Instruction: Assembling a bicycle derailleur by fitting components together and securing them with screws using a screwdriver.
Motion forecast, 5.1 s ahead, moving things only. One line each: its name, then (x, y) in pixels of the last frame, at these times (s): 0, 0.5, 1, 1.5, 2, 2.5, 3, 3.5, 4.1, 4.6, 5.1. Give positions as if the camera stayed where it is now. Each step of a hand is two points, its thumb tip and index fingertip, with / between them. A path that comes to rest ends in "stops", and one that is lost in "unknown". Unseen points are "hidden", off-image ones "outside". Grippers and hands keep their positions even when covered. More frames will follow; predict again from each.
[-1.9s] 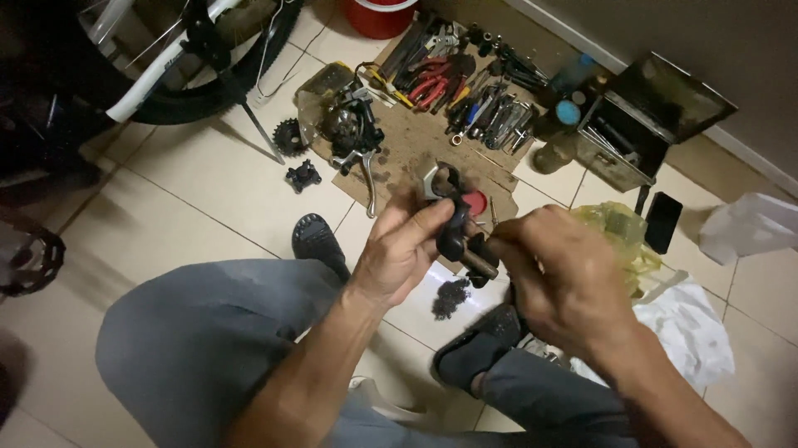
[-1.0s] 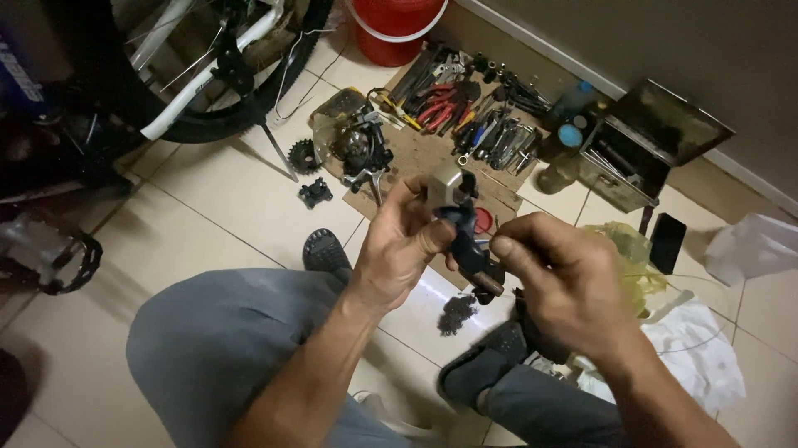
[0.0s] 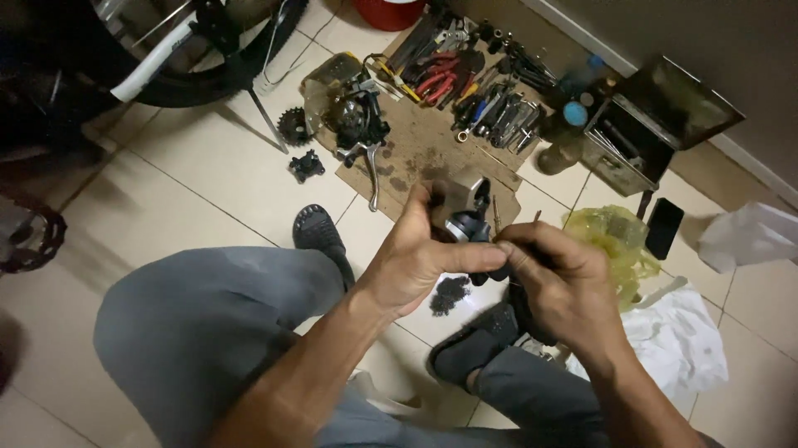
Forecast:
black and silver bicycle gear shifter: (466, 224) (477, 232) (479, 235) (457, 210) (452, 195) (470, 216) (458, 215) (480, 240) (472, 254) (476, 266) (478, 273)
left hand: (496, 260)/(459, 188) (506, 267)/(472, 199) (500, 275)/(489, 217) (469, 219)/(464, 160) (454, 181)/(448, 173) (407, 217)/(478, 149) (455, 248)/(452, 175) (474, 244)/(498, 205) (466, 271)/(475, 195) (461, 280)/(472, 210) (464, 291)/(483, 214)
right hand: (503, 254)/(494, 242) (509, 254)/(510, 246) (514, 260)/(511, 264) (509, 236)/(501, 245) (496, 222)/(487, 226) (499, 243)/(491, 241) (500, 245)/(495, 250) (494, 267)/(489, 264) (496, 266)/(494, 259) (516, 296)/(512, 291) (512, 298)/(506, 296)

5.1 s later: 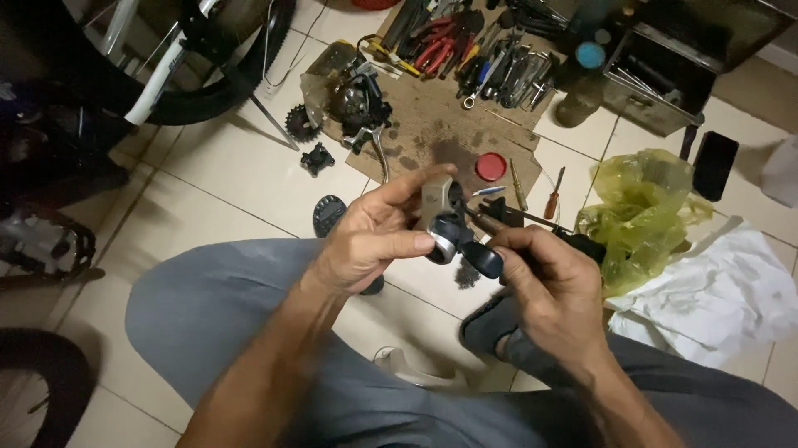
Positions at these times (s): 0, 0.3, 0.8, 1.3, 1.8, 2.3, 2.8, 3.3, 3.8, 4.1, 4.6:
black and silver bicycle gear shifter: (449, 227) (448, 227) (455, 222) (460, 216) (459, 209) (467, 223) (476, 230) (470, 226) (469, 223) (472, 224) (476, 227)
left hand: (435, 246)/(448, 167) (432, 249)/(447, 171) (434, 229)/(447, 192) (438, 219)/(445, 180) (438, 213)/(446, 190) (440, 221)/(449, 196) (457, 241)/(464, 211) (452, 221)/(461, 209) (461, 227)/(453, 203) (466, 244)/(448, 193) (470, 253)/(449, 195)
right hand: (490, 248)/(485, 248) (482, 259)/(479, 247) (479, 263)/(477, 252) (482, 252)/(480, 251) (481, 244)/(478, 240) (472, 257)/(508, 177) (484, 249)/(516, 201) (488, 247)/(508, 198) (484, 243)/(483, 242) (491, 258)/(495, 249) (507, 252)/(505, 253)

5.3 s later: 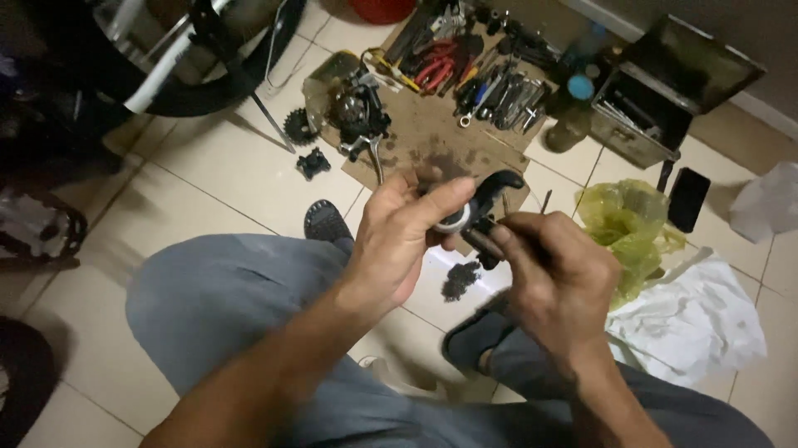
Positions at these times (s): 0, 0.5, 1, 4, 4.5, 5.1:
black and silver bicycle gear shifter: (471, 205) (519, 114) (496, 58) hidden (547, 106) (510, 108)
thin steel shift cable: (493, 224) (536, 165) (517, 96) hidden (582, 175) (549, 174)
left hand: (465, 186)/(447, 167) (486, 96)/(490, 82) (467, 17)/(477, 44) (536, 96)/(529, 103) (575, 155)/(541, 102) (535, 155)/(497, 102)
right hand: (498, 231)/(504, 226) (545, 175)/(531, 181) (533, 108)/(537, 104) outside (542, 207)/(590, 157) (552, 181)/(555, 179)

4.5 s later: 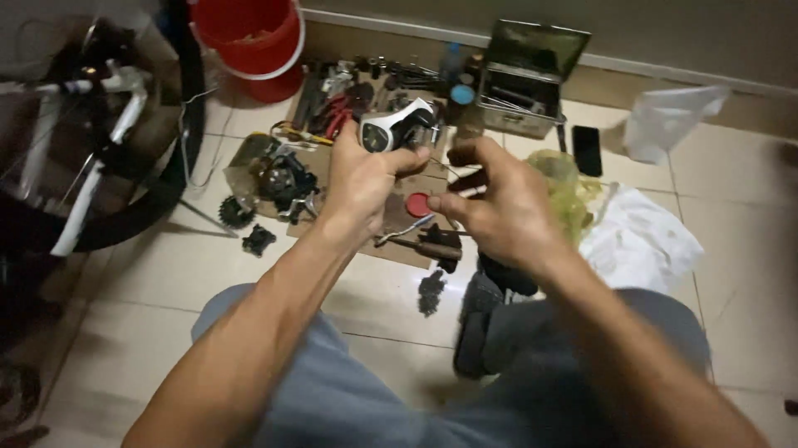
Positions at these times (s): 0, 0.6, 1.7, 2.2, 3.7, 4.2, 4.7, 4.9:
black and silver bicycle gear shifter: (397, 128) (374, 139) (394, 137) (405, 148) (395, 144) (421, 171) (407, 152) (402, 152)
thin steel shift cable: (446, 169) (422, 178) (427, 169) (428, 169) (427, 167) (451, 195) (431, 172) (434, 166)
left hand: (432, 157)/(393, 126) (406, 167)/(365, 137) (409, 142)/(401, 140) (411, 156)/(399, 154) (406, 155)/(397, 156) (419, 160)/(419, 167) (400, 137)/(400, 154) (400, 137)/(397, 151)
right hand: (427, 205)/(446, 154) (427, 182)/(428, 180) (429, 174)/(434, 173) (435, 176)/(433, 179) (434, 179)/(430, 173) (447, 172)/(445, 144) (436, 186)/(452, 134) (439, 176)/(443, 168)

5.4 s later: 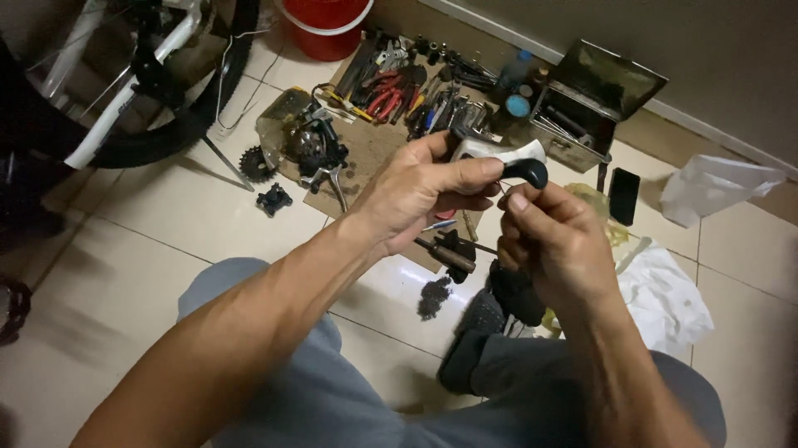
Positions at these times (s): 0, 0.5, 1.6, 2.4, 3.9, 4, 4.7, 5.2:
black and silver bicycle gear shifter: (496, 163) (499, 172) (487, 180) (500, 169) (491, 157) (490, 157) (497, 149) (504, 157)
thin steel shift cable: (503, 190) (500, 195) (481, 210) hidden (507, 190) (506, 191) (510, 185) (516, 190)
left hand: (500, 167)/(487, 157) (503, 172)/(492, 164) (490, 170)/(466, 177) (484, 150)/(483, 165) (489, 153)/(478, 153) (493, 156)/(481, 152) (485, 162)/(486, 143) (488, 171)/(499, 153)
right hand: (512, 197)/(508, 206) (505, 197)/(508, 203) (490, 216)/(523, 170) (493, 204)/(536, 174) (510, 196)/(513, 198) (510, 198)/(511, 200) (526, 183)/(539, 203) (525, 201)/(533, 200)

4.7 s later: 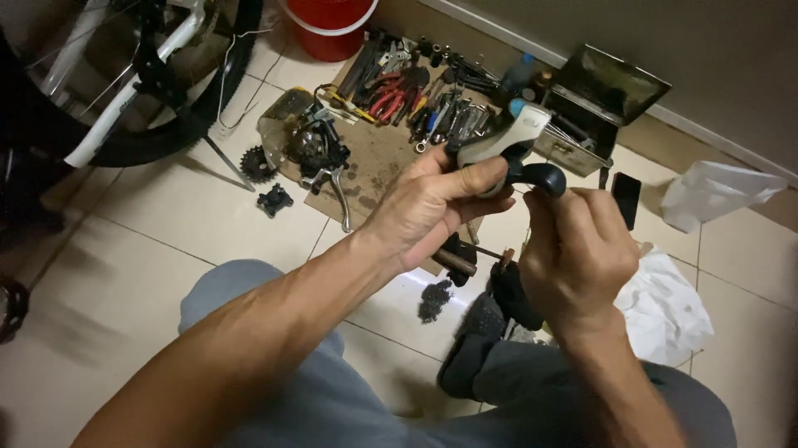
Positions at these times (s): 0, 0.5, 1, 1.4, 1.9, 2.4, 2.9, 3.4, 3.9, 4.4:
black and silver bicycle gear shifter: (506, 156) (514, 164) (522, 183) (525, 181) (525, 178) (523, 175) (522, 171) (530, 171) (510, 155) (501, 146)
left hand: (495, 169)/(495, 150) (498, 178)/(508, 159) (506, 195)/(511, 166) (513, 195)/(519, 159) (509, 182)/(513, 163) (504, 178)/(516, 161) (505, 177)/(513, 163) (514, 173)/(524, 166) (498, 159)/(502, 148) (490, 150)/(490, 141)
right hand: (535, 190)/(548, 211) (533, 208)/(542, 207) (532, 214)/(533, 204) (538, 220)/(541, 210) (532, 214)/(546, 213) (530, 215)/(538, 220) (535, 205)/(547, 222) (533, 210)/(538, 215) (528, 201)/(542, 209) (516, 206)/(525, 215)

